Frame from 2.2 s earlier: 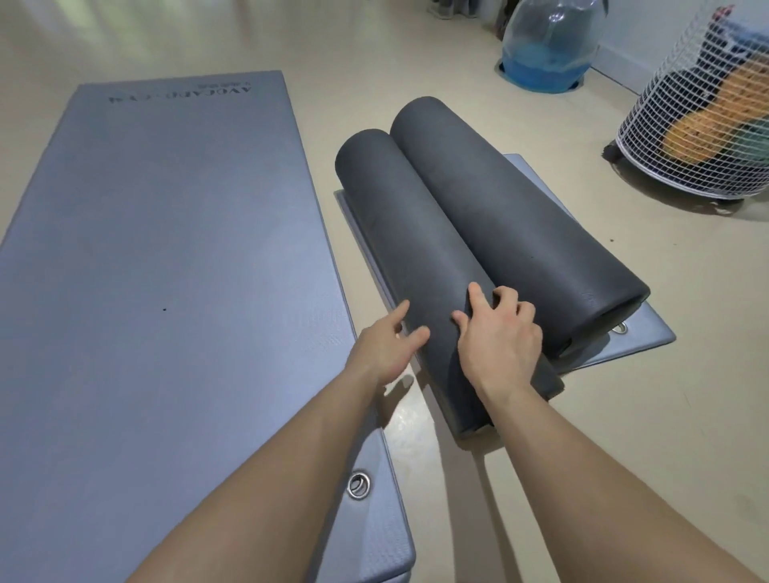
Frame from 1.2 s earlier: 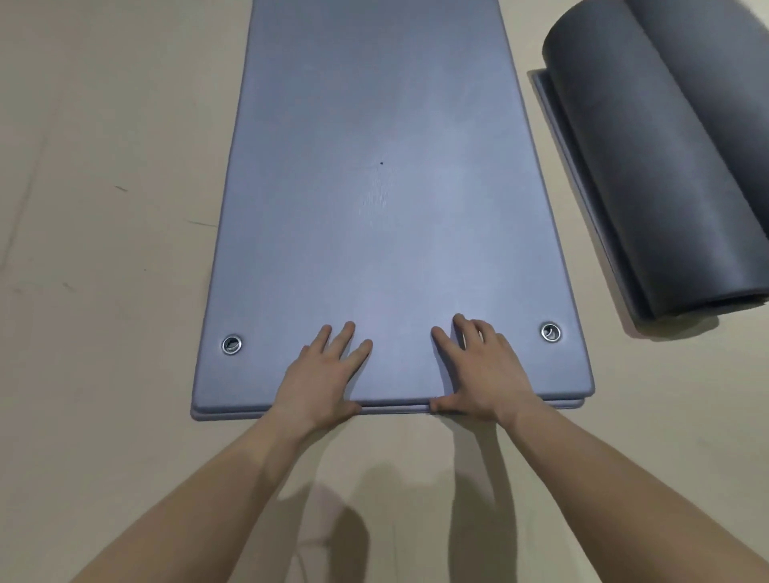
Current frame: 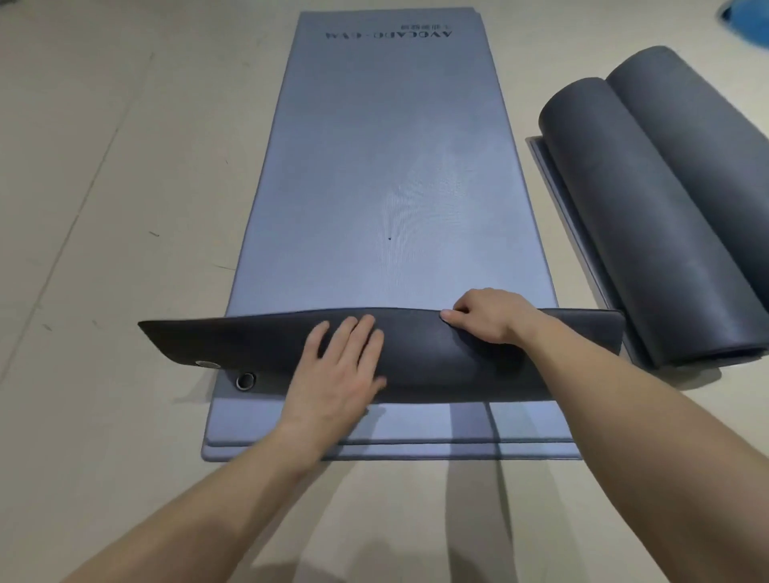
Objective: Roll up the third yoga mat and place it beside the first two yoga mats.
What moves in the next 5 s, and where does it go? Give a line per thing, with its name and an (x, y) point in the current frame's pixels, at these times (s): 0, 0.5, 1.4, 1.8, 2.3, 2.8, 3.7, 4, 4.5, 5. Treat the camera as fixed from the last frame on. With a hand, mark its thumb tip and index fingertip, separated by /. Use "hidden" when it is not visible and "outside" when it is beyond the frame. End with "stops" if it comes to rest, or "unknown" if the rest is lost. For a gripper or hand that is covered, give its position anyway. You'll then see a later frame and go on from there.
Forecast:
blue-gray yoga mat with dark underside: (390, 222) (391, 229) (395, 259) (393, 267) (397, 269) (396, 282) (401, 275) (399, 276) (402, 300) (400, 288)
left hand: (368, 384)/(367, 334) (374, 379)/(385, 310) (349, 394)/(351, 361) (357, 379)/(357, 333) (361, 353)/(366, 290) (355, 359)/(357, 302) (373, 330)/(368, 271) (357, 325)/(350, 278) (364, 358)/(360, 274) (349, 337)/(362, 277)
right hand: (441, 308)/(470, 332) (421, 390)/(443, 311) (441, 398)/(440, 354) (423, 385)/(424, 340) (446, 370)/(440, 284) (448, 356)/(426, 304) (434, 338)/(432, 276) (439, 326)/(438, 285) (428, 376)/(422, 278) (437, 342)/(424, 276)

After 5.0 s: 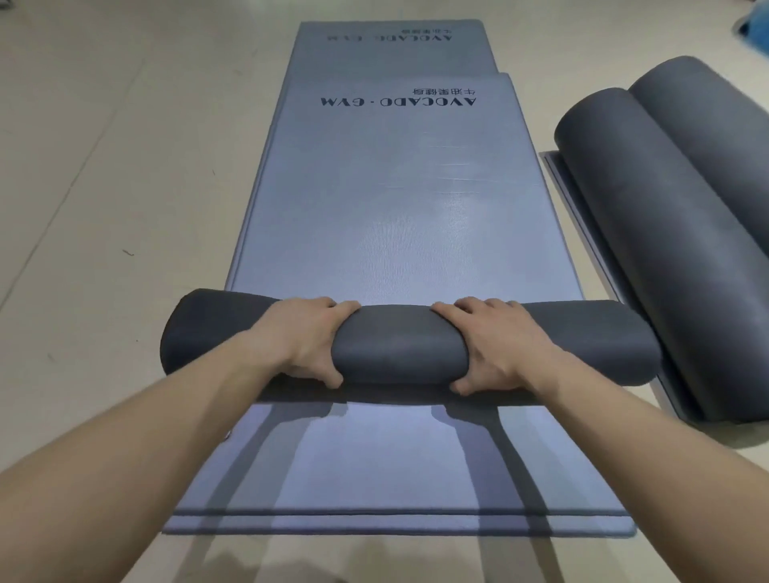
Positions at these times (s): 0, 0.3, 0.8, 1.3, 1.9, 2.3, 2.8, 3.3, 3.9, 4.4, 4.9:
blue-gray yoga mat with dark underside: (402, 315) (403, 343) (402, 313) (381, 340) (393, 372) (390, 325) (390, 311) (408, 362) (412, 357) (411, 303) (423, 371)
left hand: (342, 384)/(359, 308) (353, 425)/(353, 328) (356, 378)/(346, 302) (346, 444)/(324, 323) (327, 451)/(336, 331) (327, 384)/(338, 293) (334, 363)/(328, 269) (342, 388)/(368, 308) (329, 399)/(351, 314) (342, 362)/(330, 252) (327, 392)/(345, 320)
right hand: (448, 391)/(431, 309) (471, 406)/(436, 360) (458, 405)/(455, 290) (444, 385)/(414, 317) (465, 445)/(429, 361) (435, 397)/(439, 283) (422, 344)/(431, 290) (432, 461)/(441, 328) (465, 437)/(456, 303) (461, 355)/(464, 247) (466, 432)/(462, 303)

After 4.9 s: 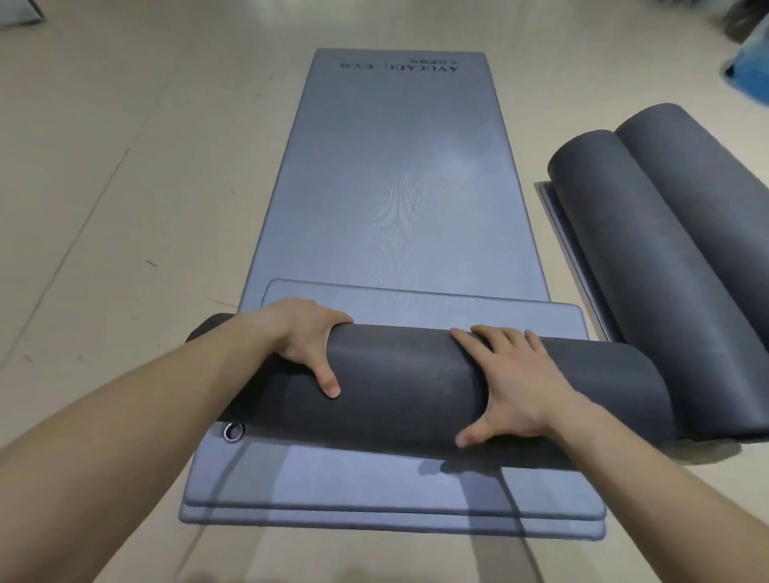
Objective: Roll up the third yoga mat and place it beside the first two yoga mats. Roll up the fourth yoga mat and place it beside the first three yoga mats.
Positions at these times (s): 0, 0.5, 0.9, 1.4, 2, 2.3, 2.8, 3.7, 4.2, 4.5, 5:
blue-gray yoga mat with dark underside: (421, 385) (422, 342) (419, 310) (412, 327) (472, 339) (523, 327) (577, 284) (612, 271) (626, 268) (631, 258) (631, 258)
left hand: (336, 401)/(352, 336) (350, 396)/(355, 294) (377, 345)/(382, 260) (411, 366)/(391, 296) (474, 364)/(429, 316) (551, 335)/(504, 317) (592, 299)/(578, 299) (596, 301)/(597, 325) (586, 323)/(567, 315) (450, 390)/(441, 374) (352, 503)/(354, 439)
right hand: (456, 440)/(457, 325) (450, 396)/(452, 295) (449, 335)/(453, 263) (446, 299)/(493, 339) (525, 335)/(520, 342) (551, 320)/(559, 304) (577, 333)/(633, 275) (620, 326)/(677, 260) (615, 317)/(676, 256) (535, 367)/(537, 339) (434, 513)/(444, 437)

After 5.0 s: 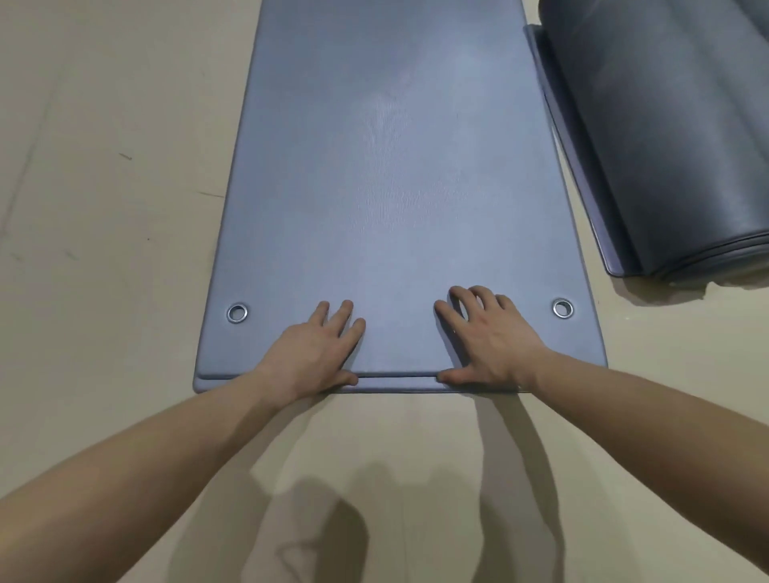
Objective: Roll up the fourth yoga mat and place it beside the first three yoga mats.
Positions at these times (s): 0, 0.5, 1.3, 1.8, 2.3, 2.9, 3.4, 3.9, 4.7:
blue-gray yoga mat with dark underside: (390, 138) (393, 126) (389, 130) (384, 138) (390, 141) (392, 156) (390, 170) (391, 180) (387, 200)
left hand: (358, 373)/(356, 317) (334, 300)/(331, 306) (368, 248)/(348, 204) (354, 285)/(350, 222) (355, 275)/(351, 246) (353, 271)/(342, 265) (342, 277)/(352, 192) (348, 256)/(362, 216) (359, 273)/(358, 191)
right hand: (438, 374)/(447, 310) (440, 292)/(463, 297) (449, 290)/(439, 212) (457, 283)/(460, 204) (469, 277)/(459, 243) (445, 298)/(456, 233) (441, 244)/(431, 189) (452, 253)/(426, 203) (454, 274)/(443, 205)

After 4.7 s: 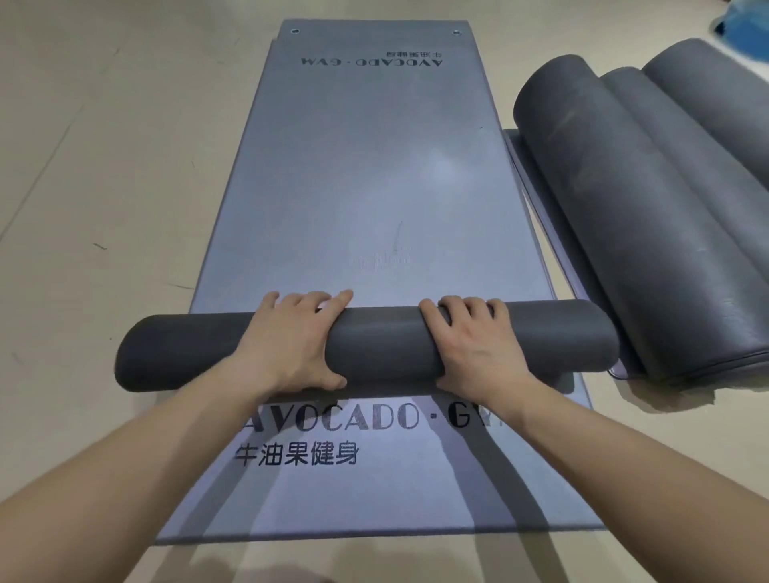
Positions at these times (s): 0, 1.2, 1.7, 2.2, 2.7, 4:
blue-gray yoga mat with dark underside: (375, 282) (380, 289) (389, 316) (389, 296) (401, 345) (393, 340)
left hand: (344, 384)/(344, 292) (323, 372)/(343, 290) (328, 382)/(359, 342) (331, 376)/(338, 283) (336, 404)/(361, 336) (333, 407)/(342, 331)
right hand: (449, 381)/(435, 307) (435, 380)/(426, 287) (446, 415)/(437, 311) (443, 382)/(435, 274) (472, 420)/(439, 335) (446, 398)/(419, 296)

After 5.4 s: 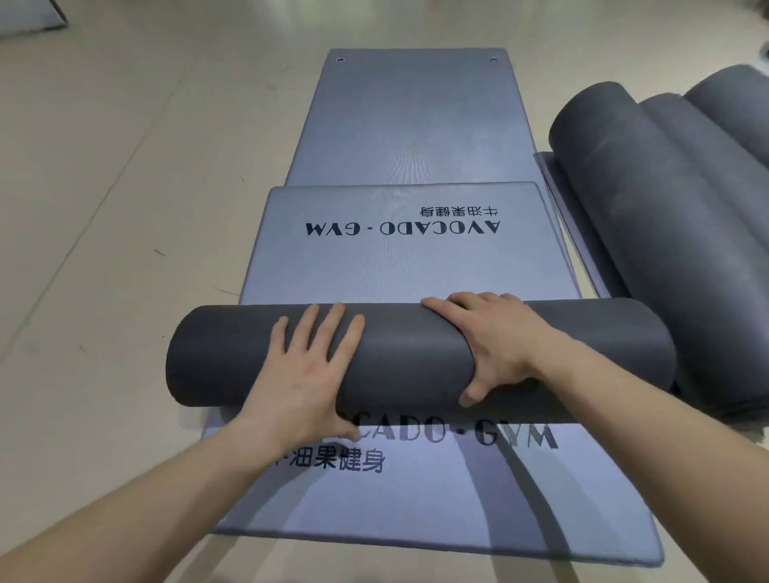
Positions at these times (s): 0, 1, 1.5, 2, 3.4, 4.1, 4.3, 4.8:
blue-gray yoga mat with dark underside: (415, 343) (412, 354) (414, 330) (413, 307) (419, 342) (521, 355) (572, 315) (617, 262)
left hand: (355, 442)/(349, 321) (343, 389)/(365, 312) (340, 387)/(348, 280) (353, 357)/(360, 270) (404, 367)/(357, 331) (526, 385)/(490, 349) (606, 336)/(531, 311) (648, 269)/(559, 252)
right hand: (461, 406)/(426, 298) (449, 439)/(440, 306) (467, 423)/(458, 307) (452, 362)/(455, 267) (424, 343)/(492, 327) (519, 363)/(536, 343) (587, 312)/(598, 301) (636, 279)/(652, 253)

